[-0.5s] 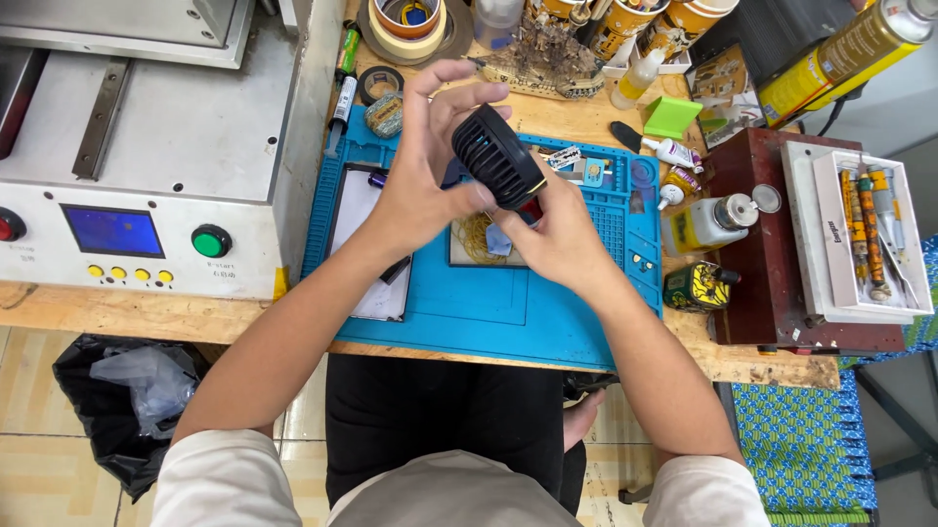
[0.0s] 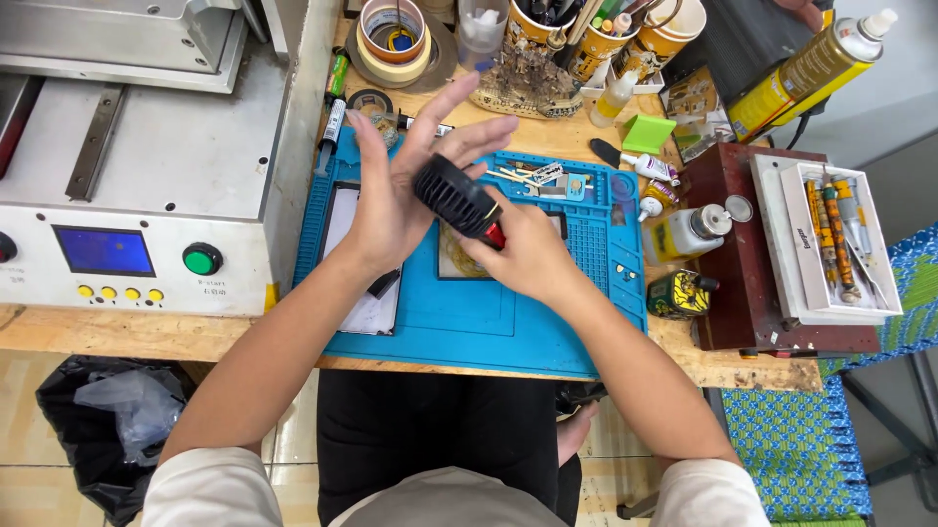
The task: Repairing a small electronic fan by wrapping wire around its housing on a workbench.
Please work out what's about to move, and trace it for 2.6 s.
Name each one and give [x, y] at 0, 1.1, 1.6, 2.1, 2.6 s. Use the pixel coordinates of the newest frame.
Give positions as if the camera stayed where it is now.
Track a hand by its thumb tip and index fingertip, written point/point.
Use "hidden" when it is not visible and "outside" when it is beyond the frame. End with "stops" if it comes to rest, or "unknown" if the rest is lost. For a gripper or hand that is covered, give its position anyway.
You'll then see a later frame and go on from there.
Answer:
small black handheld fan with red handle: [462, 203] [501, 147] [501, 148] [502, 152] [500, 155]
left hand: [349, 120]/[469, 72] [472, 144]/[449, 117] [474, 142]/[454, 127] [483, 170]/[483, 163] [481, 170]/[480, 167]
right hand: [455, 235]/[474, 216] [478, 207]/[474, 205] [476, 207]/[474, 205] [488, 192]/[502, 174] [492, 201]/[516, 172]

